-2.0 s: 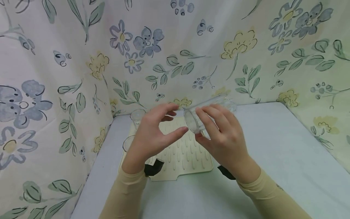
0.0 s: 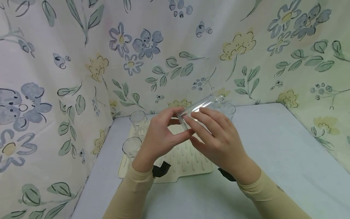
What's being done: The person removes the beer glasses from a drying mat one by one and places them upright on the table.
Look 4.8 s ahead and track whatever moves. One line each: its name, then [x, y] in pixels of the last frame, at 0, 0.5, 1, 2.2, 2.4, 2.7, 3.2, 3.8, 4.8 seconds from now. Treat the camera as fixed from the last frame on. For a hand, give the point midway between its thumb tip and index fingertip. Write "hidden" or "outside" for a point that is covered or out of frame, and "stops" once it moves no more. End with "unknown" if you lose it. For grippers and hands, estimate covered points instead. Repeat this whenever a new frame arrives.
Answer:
clear glass beer mug: [200, 111] [194, 105] [193, 102] [199, 103] [199, 103] [199, 104] [202, 105] [203, 105] [229, 89]
left hand: [190, 120] [183, 115] [178, 112] [183, 114] [183, 114] [184, 115] [185, 117] [186, 117] [152, 105]
right hand: [188, 127] [199, 121] [217, 108] [213, 112] [213, 113] [215, 114] [218, 116] [221, 116] [245, 103]

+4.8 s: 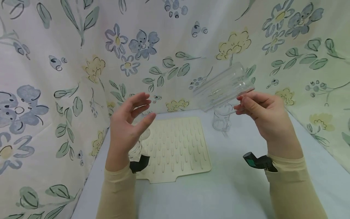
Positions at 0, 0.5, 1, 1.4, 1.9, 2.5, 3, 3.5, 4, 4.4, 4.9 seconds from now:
clear glass beer mug: [224, 88] [242, 81] [254, 78] [262, 76] [265, 79] [259, 91] [253, 103] [250, 107] [248, 109] stops
left hand: [149, 105] [103, 100] [95, 105] [100, 114] [112, 124] [117, 128] [120, 128] [120, 129] [121, 130] [123, 132] [123, 133]
right hand: [241, 101] [256, 92] [266, 88] [273, 84] [272, 87] [266, 96] [260, 104] [257, 109] [256, 112] [254, 114] [253, 114]

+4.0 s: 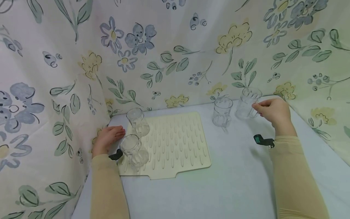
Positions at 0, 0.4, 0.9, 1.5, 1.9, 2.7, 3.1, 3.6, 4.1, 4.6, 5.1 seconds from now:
left hand: [120, 127] [122, 129] [122, 130] [122, 130] [122, 130] [122, 130] [124, 131] stops
right hand: [256, 107] [255, 109] [254, 109] [256, 111] [257, 112] [267, 84] [248, 80] [205, 80] [170, 88] [159, 94] [145, 102]

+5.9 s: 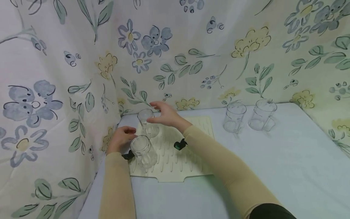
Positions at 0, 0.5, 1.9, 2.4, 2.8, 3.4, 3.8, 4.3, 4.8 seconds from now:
clear glass beer mug: [148, 123] [148, 123] [150, 116] [153, 107] [157, 101] [166, 98] [174, 101] [183, 105] [190, 108]
right hand: [148, 112] [145, 115] [147, 108] [150, 100] [154, 93] [164, 91] [172, 94] [183, 100] [190, 105]

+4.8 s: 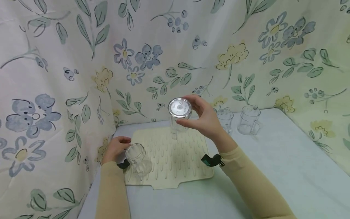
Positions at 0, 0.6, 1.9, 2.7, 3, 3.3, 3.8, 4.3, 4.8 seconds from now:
clear glass beer mug: [180, 114] [185, 116] [193, 114] [193, 114] [192, 115] [191, 116] [191, 119] [190, 120] [188, 122]
left hand: [129, 143] [129, 143] [110, 126] [109, 111] [113, 108] [122, 109] [145, 113] [158, 116] [169, 120]
right hand: [179, 111] [184, 112] [193, 111] [191, 113] [189, 114] [187, 116] [184, 119] [182, 121] [180, 123]

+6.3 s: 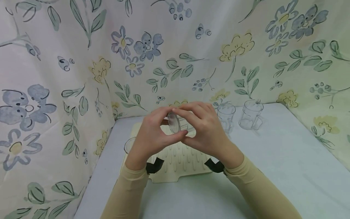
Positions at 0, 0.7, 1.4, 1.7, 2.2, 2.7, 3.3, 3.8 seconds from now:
clear glass beer mug: [186, 120] [186, 120] [184, 115] [184, 108] [180, 101] stops
left hand: [183, 122] [182, 121] [178, 118] [173, 114] [167, 110] [166, 109] [167, 110] [169, 110]
right hand: [175, 123] [174, 121] [181, 118] [195, 107] [205, 98] [198, 101] [190, 107] [193, 108]

